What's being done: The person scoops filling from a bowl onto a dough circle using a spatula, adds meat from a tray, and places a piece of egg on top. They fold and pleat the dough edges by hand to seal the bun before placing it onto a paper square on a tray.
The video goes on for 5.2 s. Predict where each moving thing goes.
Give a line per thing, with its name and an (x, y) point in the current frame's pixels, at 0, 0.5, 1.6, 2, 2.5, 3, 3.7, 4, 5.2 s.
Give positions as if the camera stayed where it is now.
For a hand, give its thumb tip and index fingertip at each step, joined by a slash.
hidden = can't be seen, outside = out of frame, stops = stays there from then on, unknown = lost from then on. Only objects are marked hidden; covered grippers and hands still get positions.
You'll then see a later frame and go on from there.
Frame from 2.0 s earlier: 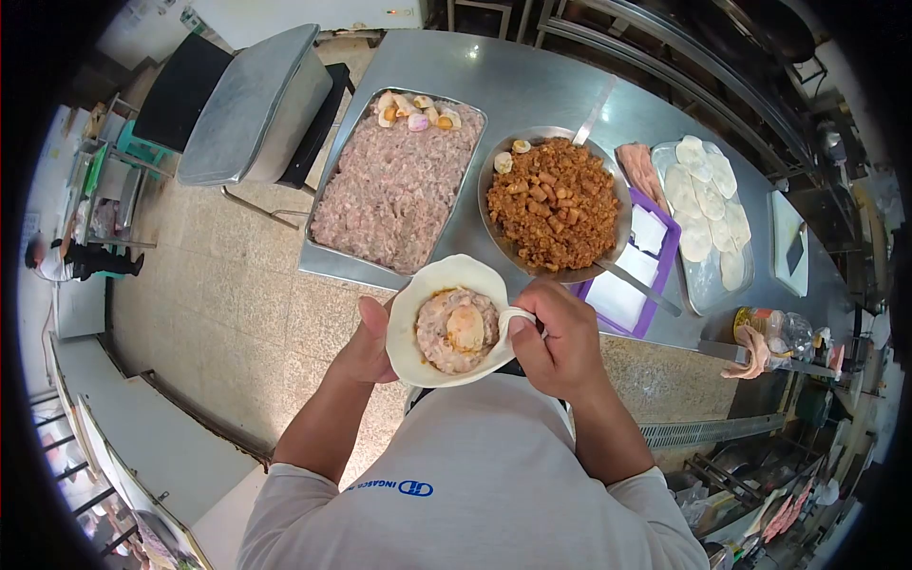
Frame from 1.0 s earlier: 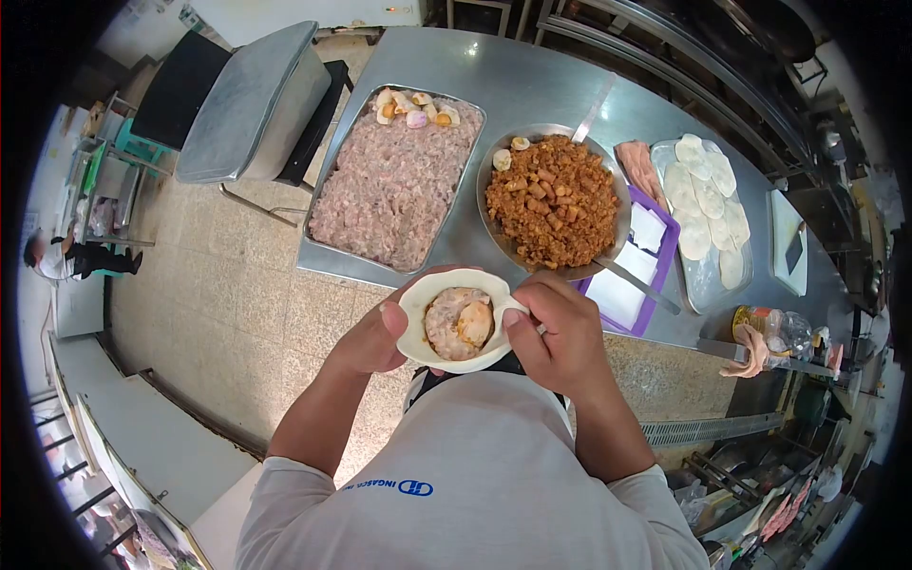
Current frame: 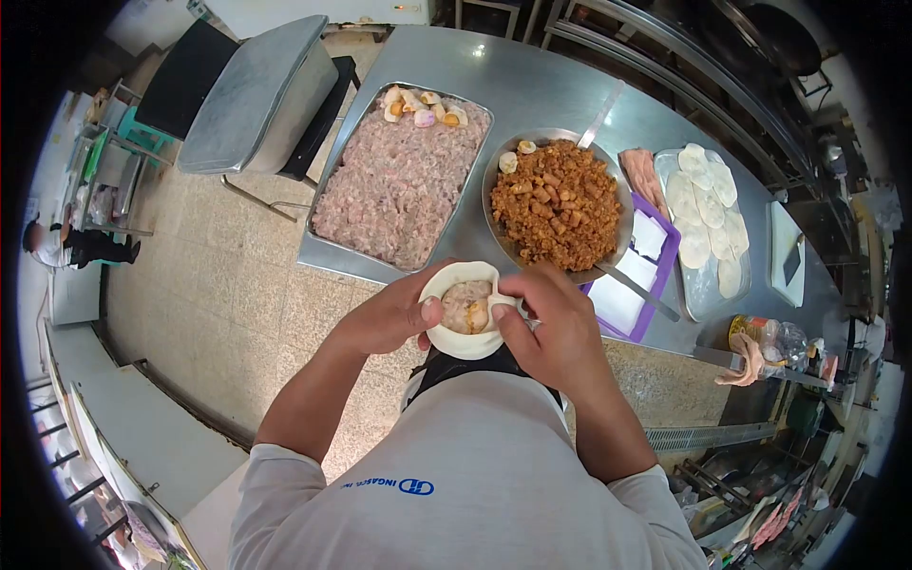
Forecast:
pleated filled bun: (463, 309) (462, 314) (467, 299) (464, 305) (460, 312) (455, 315) (456, 317) (460, 309) (442, 308)
left hand: (433, 300)/(478, 272) (382, 274)/(472, 270) unknown
right hand: (504, 305)/(509, 293) (499, 306)/(510, 303) (509, 285)/(516, 282) (506, 299)/(510, 293) (502, 301)/(509, 298) (502, 308)/(505, 303) (504, 301)/(506, 288) (502, 308)/(516, 309) (474, 309)/(475, 295)

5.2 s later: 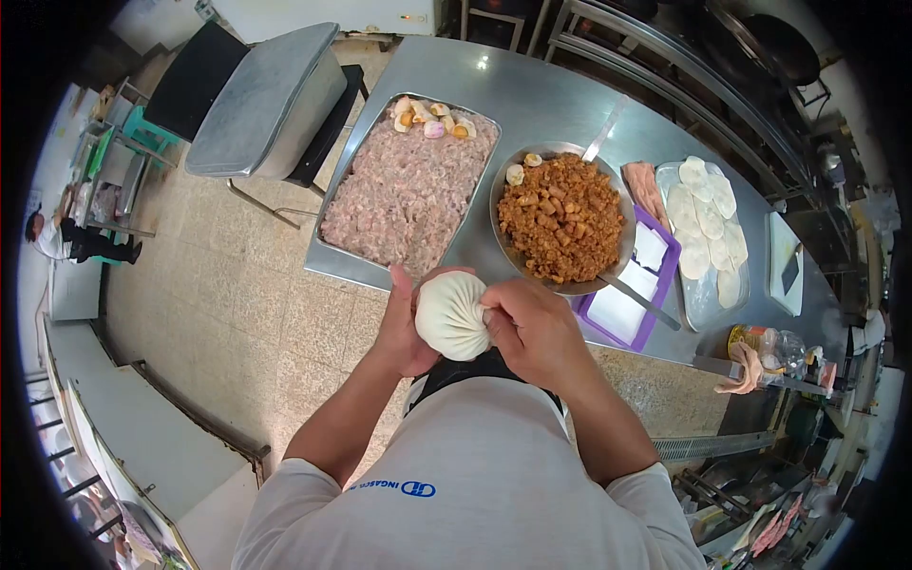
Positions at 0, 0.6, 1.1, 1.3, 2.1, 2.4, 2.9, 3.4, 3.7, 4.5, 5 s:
pleated filled bun: (453, 315) (434, 310) (400, 292) (382, 300) (376, 320) (408, 310) (521, 273) (516, 313) (625, 372) (709, 384) (706, 370)
white paper square: (623, 304) (623, 304) (623, 304) (623, 304) (623, 304) (623, 304) (623, 304) (623, 304) (623, 304) (625, 299) (641, 300)
left hand: (388, 258)/(474, 274) (368, 260)/(458, 264) (332, 249)/(410, 237) (327, 249)/(402, 246) (336, 265)/(407, 275) (369, 245)/(443, 267) (461, 206)/(530, 222) (470, 255)/(521, 265) (606, 374)/(614, 321) (625, 288)/(639, 265) (645, 291)/(657, 269)
right hand: (485, 316)/(487, 303) (467, 319)/(459, 302) (431, 312)/(425, 286) (410, 317)/(400, 291) (386, 329)/(380, 319) (421, 330)/(416, 316) (567, 276)/(553, 232) (494, 341)/(538, 272) (668, 390)/(638, 322) (736, 390)/(714, 353) (734, 376)/(710, 343)

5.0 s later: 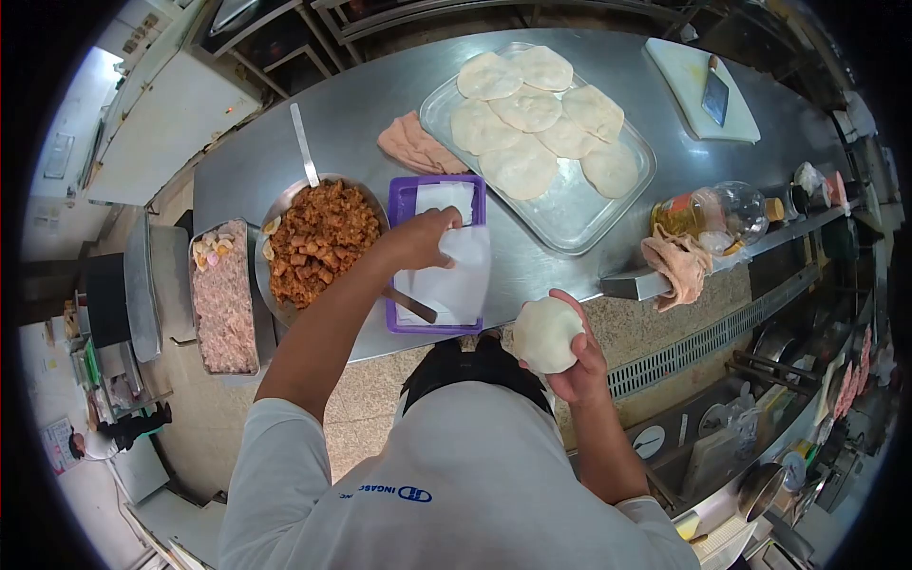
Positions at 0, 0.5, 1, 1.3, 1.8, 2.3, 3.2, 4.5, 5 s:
pleated filled bun: (549, 335) (576, 313) (579, 227) (555, 214) (569, 218) stops
white paper square: (449, 275) (556, 221) (559, 215) (550, 212) (566, 215) stops
flat dough circle: (610, 168) (610, 168) (610, 168) (610, 168) (610, 168) (609, 173) (239, 339) (283, 396) (297, 384)
flat metal spatula: (408, 304) (408, 304) (408, 304) (408, 304) (408, 304) (408, 304) (408, 304) (328, 312) (335, 327)
left hand: (448, 263)/(455, 226) (543, 212)/(545, 168) (545, 195)/(552, 165) (542, 191)/(549, 160) (404, 240)/(406, 197) (352, 336)/(371, 288) (197, 384)/(220, 303) (264, 388)/(284, 362) (280, 372)/(302, 350)
right hand: (584, 335)/(552, 287) (607, 312)/(591, 272) (565, 228)/(594, 195) (549, 226)/(571, 186) (614, 141)/(638, 151) (607, 149)/(622, 147) (364, 325)/(350, 299) (357, 321)/(349, 310) (357, 332)/(349, 323)

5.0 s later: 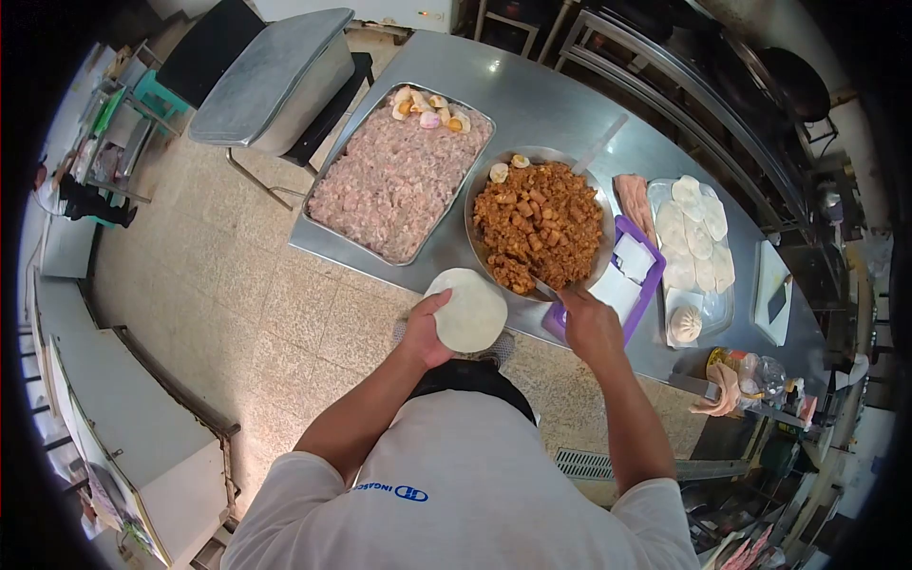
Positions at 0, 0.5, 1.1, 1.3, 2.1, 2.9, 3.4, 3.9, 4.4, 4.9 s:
flat dough circle: (466, 311) (476, 297) (458, 296) (460, 297) (465, 294) (454, 278) (444, 290) (452, 300) stops
flat metal spatula: (543, 288) (509, 315) (548, 259) (543, 264) (502, 307) (495, 293) (567, 257) (534, 282) (505, 314) (489, 322)
left hand: (447, 285)/(474, 281) (463, 265)/(490, 264) (438, 275)/(466, 264) (442, 276)/(468, 266) (449, 272)/(475, 263) (433, 266)/(456, 244) (402, 284)/(443, 253) (430, 282)/(459, 271) (447, 277)/(463, 262) (446, 283)/(457, 264)
right hand: (571, 307)/(563, 294) (539, 344)/(531, 327) (577, 284)/(568, 266) (568, 288)/(561, 273) (531, 340)/(523, 321) (528, 341)/(521, 318) (599, 294)/(593, 277) (570, 313)/(561, 295) (532, 344)/(525, 324) (524, 355)/(514, 338)

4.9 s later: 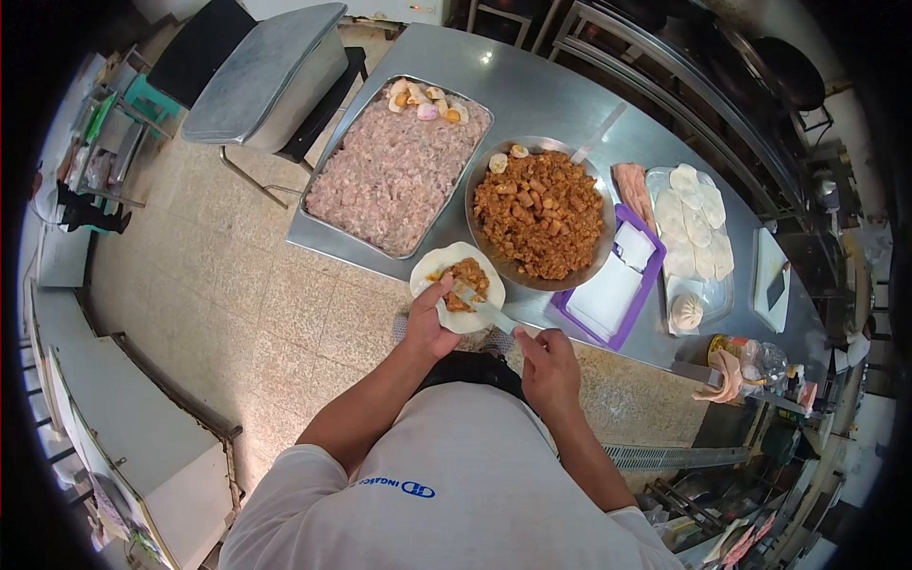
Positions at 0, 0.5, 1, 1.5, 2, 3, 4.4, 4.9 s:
flat dough circle: (459, 288) (448, 295) (463, 291) (443, 279) (464, 284) (385, 292) (381, 299) (364, 292)
flat metal spatula: (493, 313) (542, 270) (532, 293) (497, 307) (516, 299) (445, 295) (432, 242) (409, 272)
left hand: (449, 275)/(459, 256) (409, 276)/(445, 256) (449, 268)/(469, 256) (425, 265)/(448, 242) (451, 285)/(471, 252) (351, 273)/(394, 256) (351, 288)/(386, 269) (324, 270)/(365, 250)
right hand: (529, 346)/(519, 328) (566, 298)/(557, 278) (564, 319)/(555, 301) (545, 343)/(537, 324) (560, 329)/(551, 310) (509, 297)/(486, 281) (463, 238)/(451, 234) (454, 281)/(428, 268)

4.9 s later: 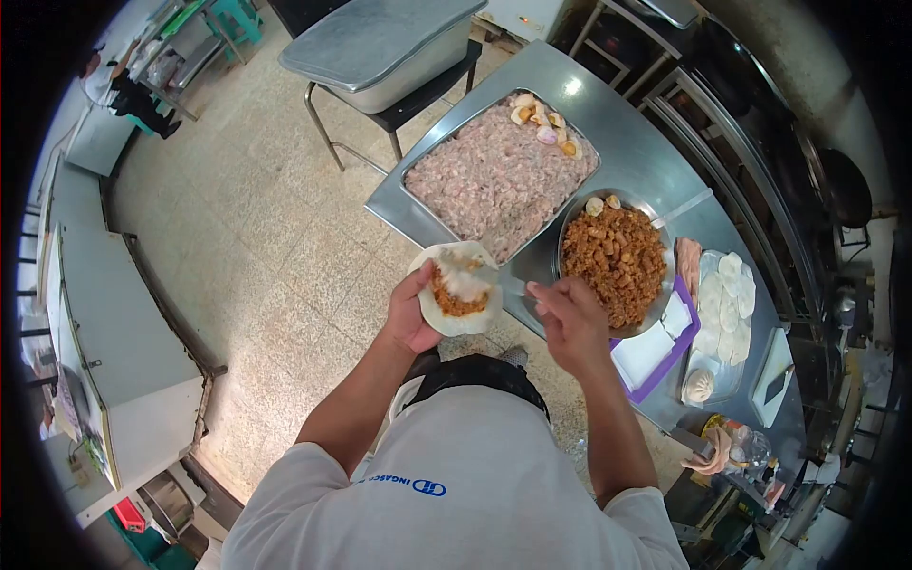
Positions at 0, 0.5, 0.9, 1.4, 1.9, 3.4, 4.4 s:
flat dough circle: (456, 288) (459, 274) (431, 273) (433, 296) (443, 285) (433, 267) (481, 237)
flat metal spatula: (512, 285) (532, 300) (578, 229) (540, 246) (538, 267) (491, 282) (597, 177)
left hand: (426, 254)/(465, 247) (442, 266)/(465, 244) (410, 280)/(430, 246) (404, 282)/(438, 264) (412, 280)/(445, 259) (410, 257)/(444, 240) (444, 219)/(481, 206)
right hand: (549, 306)/(534, 288) (570, 332)/(559, 309) (615, 257)/(606, 246) (580, 245)/(573, 245) (568, 289)/(562, 277) (528, 311)/(524, 293) (618, 195)/(616, 193)

